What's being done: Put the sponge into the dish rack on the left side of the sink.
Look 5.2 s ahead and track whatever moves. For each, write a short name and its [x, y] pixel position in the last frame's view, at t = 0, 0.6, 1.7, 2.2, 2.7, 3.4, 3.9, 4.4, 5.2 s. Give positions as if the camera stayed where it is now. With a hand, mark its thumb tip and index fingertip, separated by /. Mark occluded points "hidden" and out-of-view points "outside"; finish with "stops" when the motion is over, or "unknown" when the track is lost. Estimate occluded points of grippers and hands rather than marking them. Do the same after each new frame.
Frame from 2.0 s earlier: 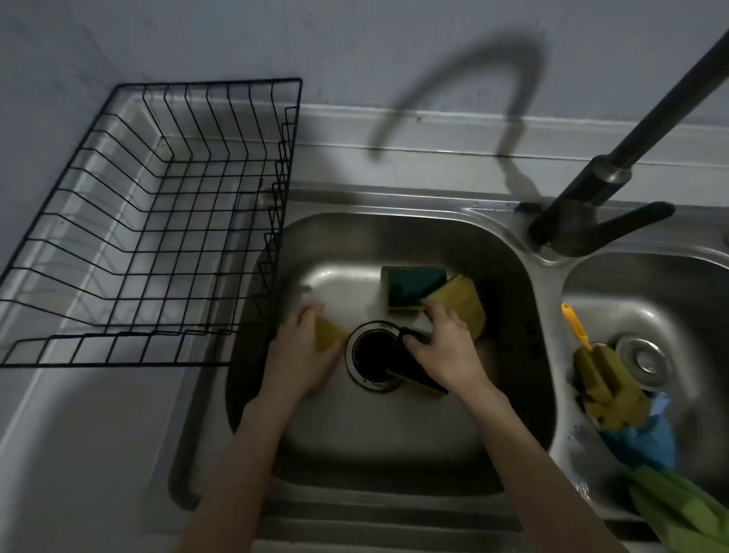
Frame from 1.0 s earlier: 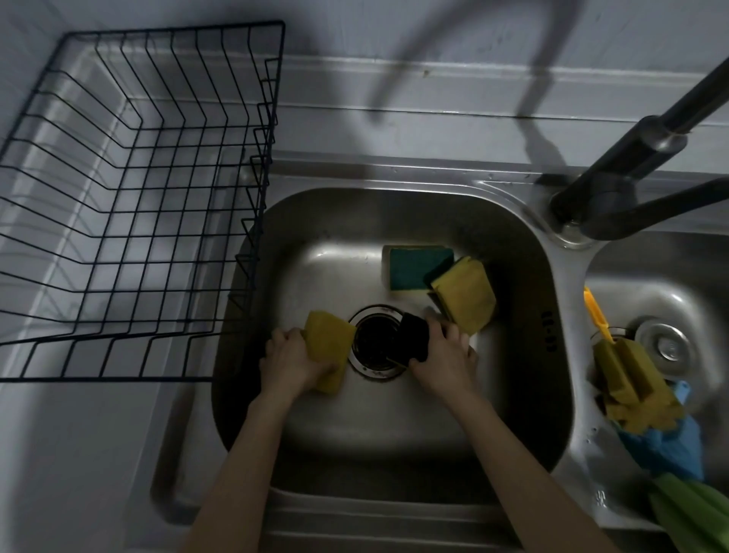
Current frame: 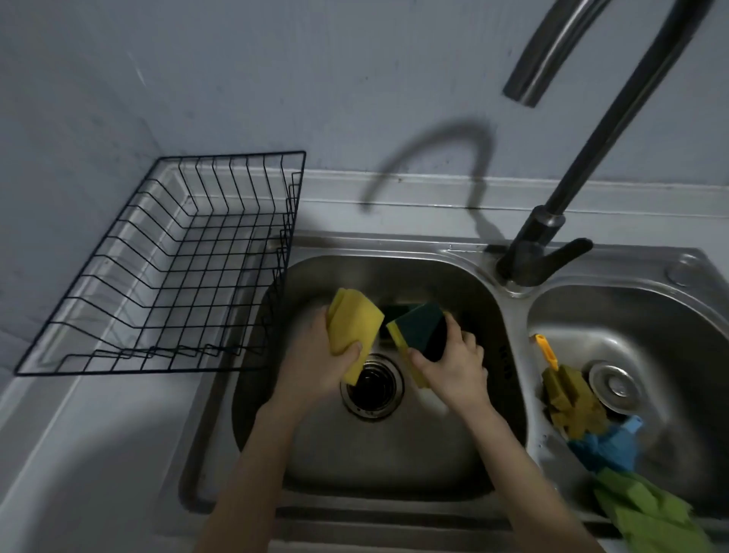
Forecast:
yellow and green sponge: [418, 336] [422, 319] [231, 211] [205, 205] [195, 206] [207, 203] stops
yellow and green sponge: [354, 328] [327, 300] [124, 253] [137, 245] [148, 245] [179, 223] [203, 238] [200, 240] [198, 235]
left hand: [362, 338]/[331, 296] [342, 315]/[286, 256] [136, 261]/[86, 222] [145, 250]/[98, 224] [154, 249]/[115, 225] [177, 240]/[158, 202] [190, 258]/[195, 217] [168, 255]/[188, 216] [183, 236]/[182, 205]
right hand: [407, 345]/[449, 307] [408, 328]/[458, 267] [212, 232]/[249, 158] [202, 223]/[211, 173] [191, 219]/[200, 182] [170, 191]/[186, 200] [207, 241]/[216, 224] [210, 250]/[216, 236] [214, 240]/[218, 218]

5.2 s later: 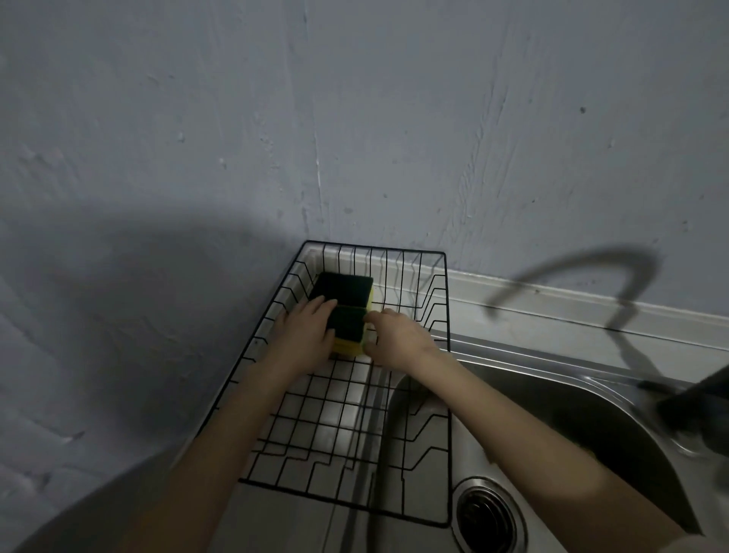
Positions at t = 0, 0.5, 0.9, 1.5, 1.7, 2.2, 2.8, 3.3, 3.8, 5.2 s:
yellow and green sponge: [577, 493] [577, 493] [577, 493] [577, 493] [577, 493] [561, 465] [567, 461] [599, 455] [668, 439] [352, 373]
yellow and green sponge: [516, 447] [516, 447] [516, 447] [516, 447] [516, 447] [526, 444] [516, 454] [523, 433] [567, 390] [263, 369]
left hand: [332, 328]/[333, 295] [395, 332]/[390, 305] [522, 393]/[509, 352] [566, 436]/[551, 402] [552, 449]/[540, 415] [530, 457]/[521, 416] [527, 481]/[506, 426] [537, 459]/[506, 410] [597, 433]/[545, 378] [266, 415]/[226, 367]
right hand: [364, 338]/[364, 312] [455, 345]/[450, 311] [604, 413]/[594, 356] [627, 459]/[617, 409] [599, 462]/[588, 416] [561, 482]/[556, 438] [558, 478]/[556, 439] [594, 446]/[599, 414] [664, 432]/[649, 382] [362, 375]/[374, 336]

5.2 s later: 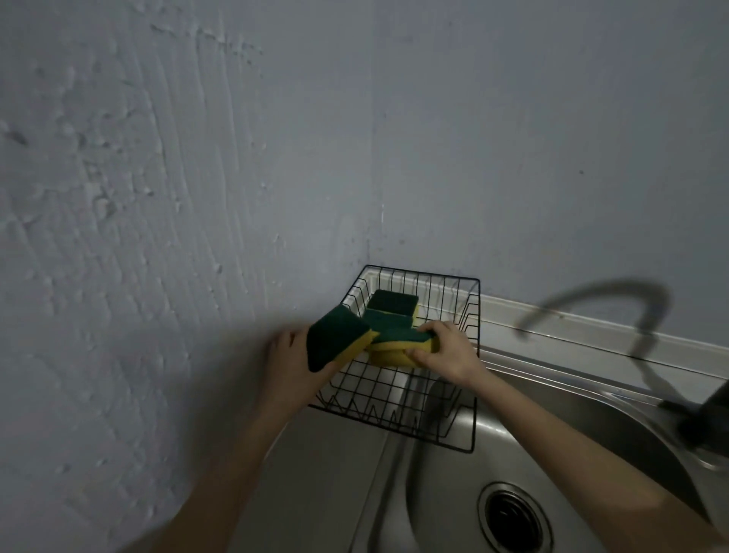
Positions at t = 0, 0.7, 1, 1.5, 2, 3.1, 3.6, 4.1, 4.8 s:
yellow and green sponge: [401, 347] [387, 350] [381, 354] [379, 352] [385, 352] [367, 348] stops
yellow and green sponge: [338, 339] [345, 344] [342, 344] [343, 347] [352, 352] [362, 386] [363, 389] [361, 388] [338, 376]
left hand: [343, 361]/[317, 331] [341, 364]/[321, 325] [338, 363]/[317, 323] [337, 365]/[316, 324] [341, 368]/[328, 326] [340, 387]/[353, 356] [338, 386]/[352, 355] [348, 392]/[351, 358] [413, 379]/[411, 354]
right hand: [408, 349]/[418, 326] [380, 366]/[390, 337] [372, 371]/[384, 341] [376, 362]/[385, 339] [375, 370]/[386, 333] [374, 388]/[380, 391] [373, 388]/[380, 351] [374, 385]/[384, 354] [437, 391]/[434, 357]

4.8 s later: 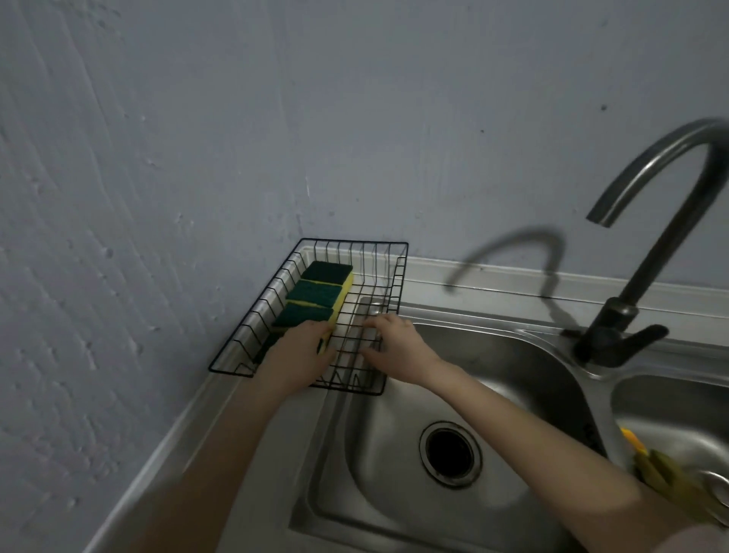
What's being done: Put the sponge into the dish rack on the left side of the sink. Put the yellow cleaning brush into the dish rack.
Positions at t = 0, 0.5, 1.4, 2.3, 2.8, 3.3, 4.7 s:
yellow sponge brush with handle: [661, 473] [661, 473] [661, 473] [669, 473] [645, 463] [543, 449] [379, 280]
left hand: [337, 340]/[336, 317] [453, 368]/[450, 341] [677, 477]/[654, 441] [702, 498]/[669, 451] [669, 483]/[651, 438] [543, 482]/[530, 427] [354, 288]/[359, 262]
right hand: [361, 348]/[360, 318] [480, 384]/[475, 347] [688, 446]/[670, 421] [657, 436]/[665, 460] [644, 426]/[632, 444] [535, 418]/[550, 436] [410, 242]/[402, 249]

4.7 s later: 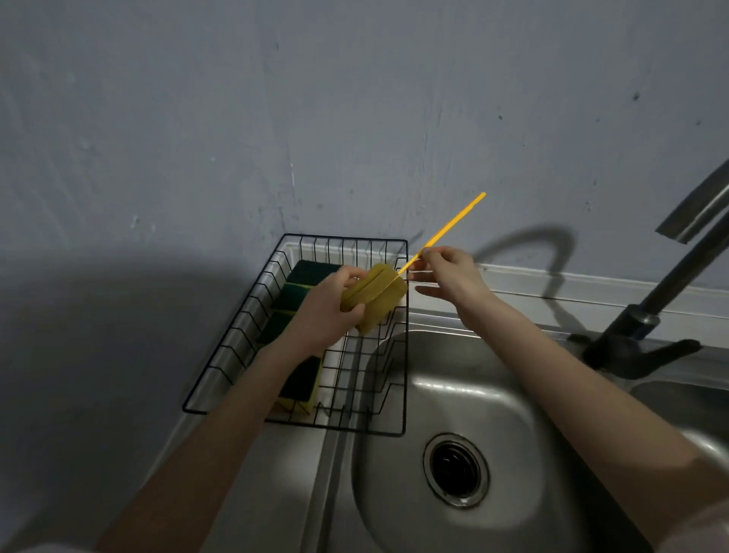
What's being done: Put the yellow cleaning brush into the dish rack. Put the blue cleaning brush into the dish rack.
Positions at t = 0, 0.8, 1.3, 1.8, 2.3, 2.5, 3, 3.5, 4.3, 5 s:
yellow sponge brush with handle: [385, 287] [380, 275] [379, 277] [380, 274] stops
blue sponge brush with handle: outside outside outside outside outside outside outside outside [721, 544] outside
left hand: [362, 301]/[366, 270] [356, 279]/[366, 261] [365, 282]/[366, 260] [382, 286]/[387, 263] [475, 354]/[466, 327] [554, 390]/[524, 356] [678, 466]/[658, 426] [721, 487]/[705, 451] [695, 551]/[668, 518] outside/[723, 448]
right hand: [426, 246]/[416, 254] [413, 248]/[413, 254] [410, 251]/[411, 262] [435, 293]/[435, 287] [511, 358]/[499, 344] [571, 384]/[554, 367] [702, 440]/[675, 420] outside/[704, 459] [709, 537]/[692, 518] outside

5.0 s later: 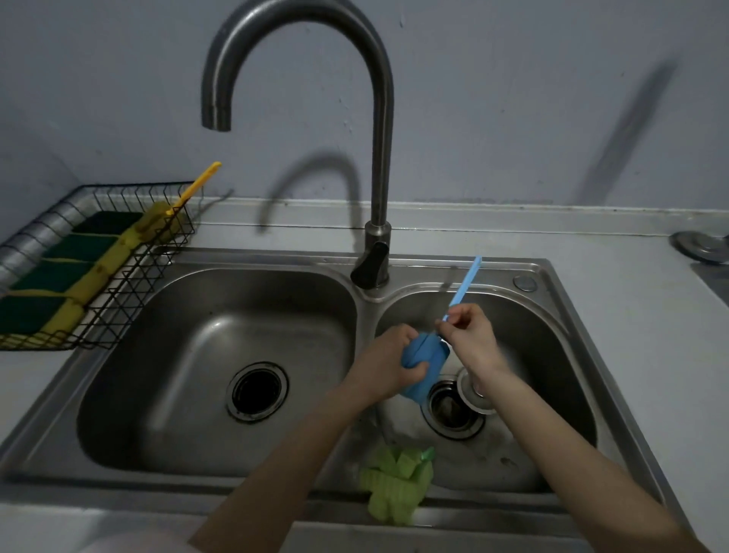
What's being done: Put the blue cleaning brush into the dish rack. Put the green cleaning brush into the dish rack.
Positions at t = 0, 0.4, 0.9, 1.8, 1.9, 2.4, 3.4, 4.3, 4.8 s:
blue sponge brush with handle: [427, 359] [372, 358] [225, 357] [71, 246] [81, 236] [141, 237] [131, 229] [138, 243] [138, 243]
left hand: [426, 362]/[417, 338] [362, 364]/[357, 325] [214, 366]/[211, 325] [65, 253]/[73, 227] [80, 244]/[86, 222] [126, 245]/[137, 228] [116, 228]/[125, 221] [279, 319]/[292, 293] [411, 415]/[400, 406]
right hand: [436, 322]/[445, 313] [388, 308]/[398, 298] [244, 297]/[240, 303] [92, 160]/[92, 172] [102, 159]/[103, 170] [169, 193]/[160, 195] [180, 228]/[190, 220] [319, 285]/[319, 274] [414, 390]/[416, 397]

